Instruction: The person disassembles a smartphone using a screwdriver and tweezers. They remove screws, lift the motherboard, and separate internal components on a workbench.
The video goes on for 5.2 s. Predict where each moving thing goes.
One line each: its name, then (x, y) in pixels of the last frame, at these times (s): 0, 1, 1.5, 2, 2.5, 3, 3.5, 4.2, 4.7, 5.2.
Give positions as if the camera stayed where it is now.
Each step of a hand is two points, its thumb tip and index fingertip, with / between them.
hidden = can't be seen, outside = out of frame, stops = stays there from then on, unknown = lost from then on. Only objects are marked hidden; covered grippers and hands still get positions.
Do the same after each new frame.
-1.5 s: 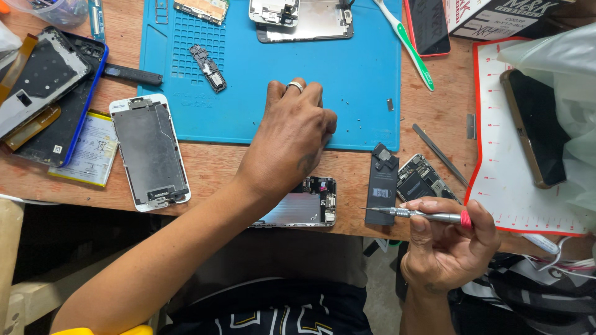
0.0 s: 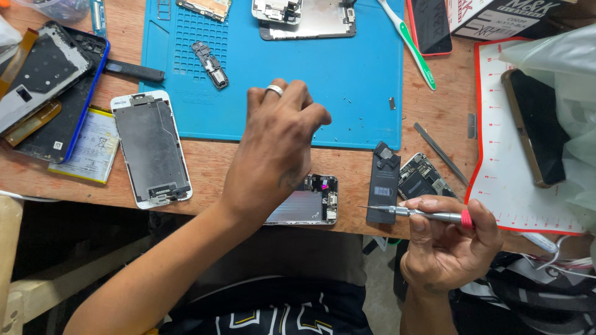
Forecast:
silver precision screwdriver with red cap: (424, 215) (370, 212) (365, 210) (364, 208) (357, 207) (357, 212) (364, 207) (376, 202) (399, 203) (428, 200)
left hand: (301, 129)/(322, 123) (327, 230)/(329, 170) (325, 228)/(326, 170) (326, 229)/(324, 169) (324, 229)/(323, 170) (324, 229)/(328, 183) (326, 230)/(326, 186) (326, 231)/(325, 181) (339, 211)/(337, 195) (329, 145)/(334, 150)
right hand: (415, 215)/(471, 205) (359, 216)/(394, 195) (351, 211)/(385, 199) (353, 208)/(385, 196) (346, 210)/(370, 186) (346, 229)/(375, 205) (360, 221)/(388, 191) (371, 206)/(409, 180) (395, 208)/(448, 194) (422, 203)/(484, 196)

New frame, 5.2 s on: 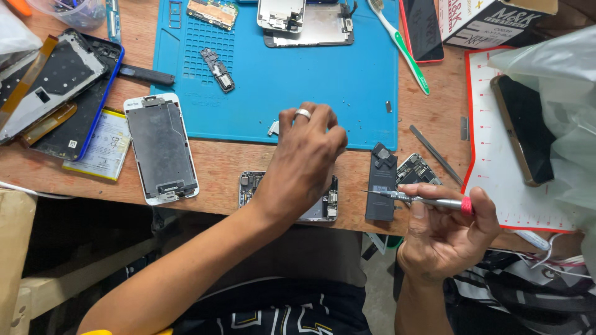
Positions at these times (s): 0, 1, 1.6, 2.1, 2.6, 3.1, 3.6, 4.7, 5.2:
silver precision screwdriver with red cap: (422, 199) (412, 205) (360, 207) (352, 199) (349, 201) (356, 197) (377, 197) (406, 212) (358, 224)
left hand: (329, 147)/(334, 152) (323, 168)/(330, 161) (319, 230)/(315, 194) (317, 227)/(310, 194) (316, 226)/(309, 195) (317, 225)/(310, 193) (321, 206)/(319, 191) (304, 157)/(316, 151) (312, 227)/(319, 201)
right hand: (417, 202)/(474, 194) (405, 209)/(458, 196) (354, 212)/(386, 191) (341, 201)/(343, 186) (342, 201)/(361, 183) (345, 206)/(376, 183) (374, 201)/(417, 177) (398, 216)/(454, 200) (351, 229)/(386, 209)

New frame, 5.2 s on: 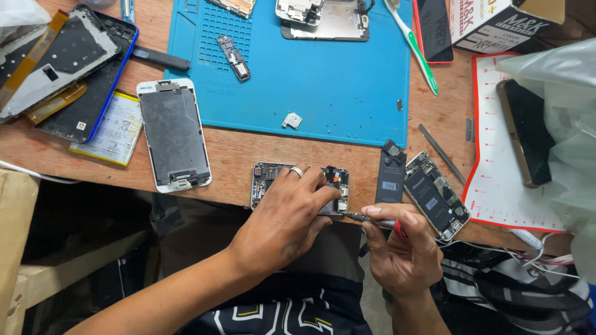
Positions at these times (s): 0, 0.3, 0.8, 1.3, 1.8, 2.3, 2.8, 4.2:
silver precision screwdriver with red cap: (375, 221) (373, 222) (373, 222) (367, 217) (367, 222) (369, 218) (397, 217) (434, 218)
left hand: (326, 224)/(334, 197) (325, 222)/(332, 196) (325, 222)/(332, 195) (326, 220)/(331, 197) (325, 221)/(335, 196) (320, 208)/(337, 199) (318, 214)/(336, 199) (314, 141)/(329, 154)
right hand: (366, 226)/(406, 207) (366, 227)/(402, 210) (356, 226)/(392, 216) (365, 224)/(384, 204) (364, 224)/(383, 211) (362, 222)/(389, 208) (401, 219)/(444, 203) (438, 220)/(493, 211)

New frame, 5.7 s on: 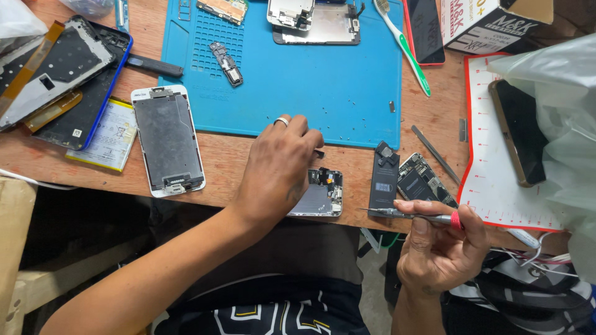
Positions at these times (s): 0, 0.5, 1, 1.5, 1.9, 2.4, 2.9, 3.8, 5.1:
silver precision screwdriver with red cap: (417, 216) (387, 207) (387, 206) (397, 210) (398, 208) (382, 199) (372, 190) stops
left hand: (305, 150)/(313, 149) (314, 197)/(324, 187) (330, 198)/(325, 188) (320, 149)/(313, 154) (319, 156)/(324, 152) (333, 220)/(337, 162) (332, 221)/(334, 166) (329, 224)/(329, 166) (332, 216)/(329, 165)
right hand: (418, 216)/(462, 206) (388, 210)/(423, 193) (388, 209)/(423, 193) (395, 211)/(432, 196) (396, 211)/(431, 197) (384, 201)/(415, 188) (375, 194)/(402, 177) (375, 188)/(387, 168) (373, 189)/(403, 169)

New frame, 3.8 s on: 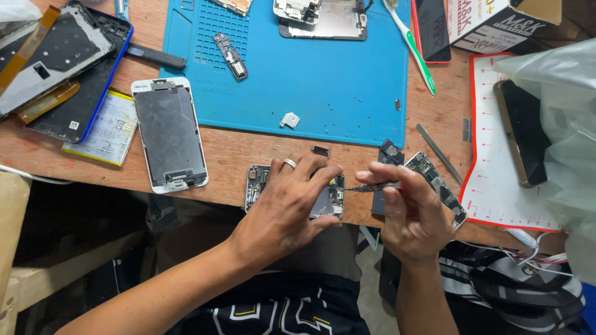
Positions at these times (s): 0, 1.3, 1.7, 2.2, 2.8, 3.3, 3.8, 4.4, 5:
silver precision screwdriver with red cap: (378, 187) (382, 189) (410, 190) (435, 200) (426, 205) (385, 202) (380, 199) stops
left hand: (337, 226)/(340, 168) (341, 218)/(339, 167) (351, 200)/(349, 187) (331, 112)/(339, 123) (324, 129)/(344, 127) (336, 215)/(343, 177) (337, 215)/(339, 176) (334, 214)/(338, 176) (337, 211)/(343, 180)
right hand: (387, 191)/(400, 171) (384, 192)/(418, 173) (409, 192)/(454, 178) (434, 198)/(488, 191) (422, 208)/(472, 199) (380, 205)/(416, 190) (374, 203)/(405, 190) (369, 207)/(390, 201) (370, 201)/(399, 186)

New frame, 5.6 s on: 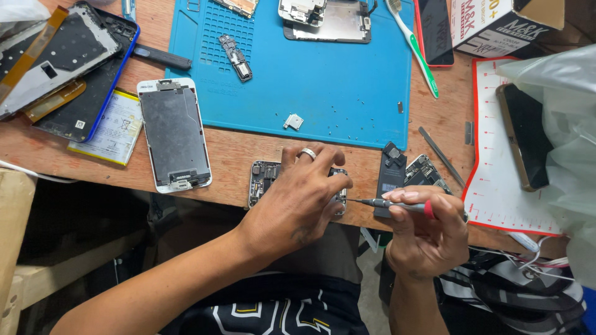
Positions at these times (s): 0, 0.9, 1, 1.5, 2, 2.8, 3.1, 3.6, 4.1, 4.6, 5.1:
silver precision screwdriver with red cap: (396, 205) (429, 215) (429, 214) (401, 210) (385, 206) (380, 202) (381, 201) (385, 199) (407, 205) (437, 213) (434, 211)
left hand: (340, 209)/(342, 193) (351, 119)/(357, 130) (350, 118)/(359, 127) (340, 215)/(353, 177) (335, 222)/(343, 183) (336, 221)/(345, 177) (336, 221)/(345, 178) (337, 221)/(346, 179) (349, 212)/(352, 198) (336, 112)/(339, 119) (343, 109)/(348, 115)
right hand: (393, 207)/(435, 194) (427, 217)/(472, 211) (427, 217)/(470, 211) (398, 212)/(439, 205) (383, 207)/(411, 196) (383, 207)/(399, 191) (383, 208)/(397, 188) (374, 203)/(410, 183) (400, 207)/(453, 196) (425, 213)/(486, 208) (423, 214)/(482, 208)

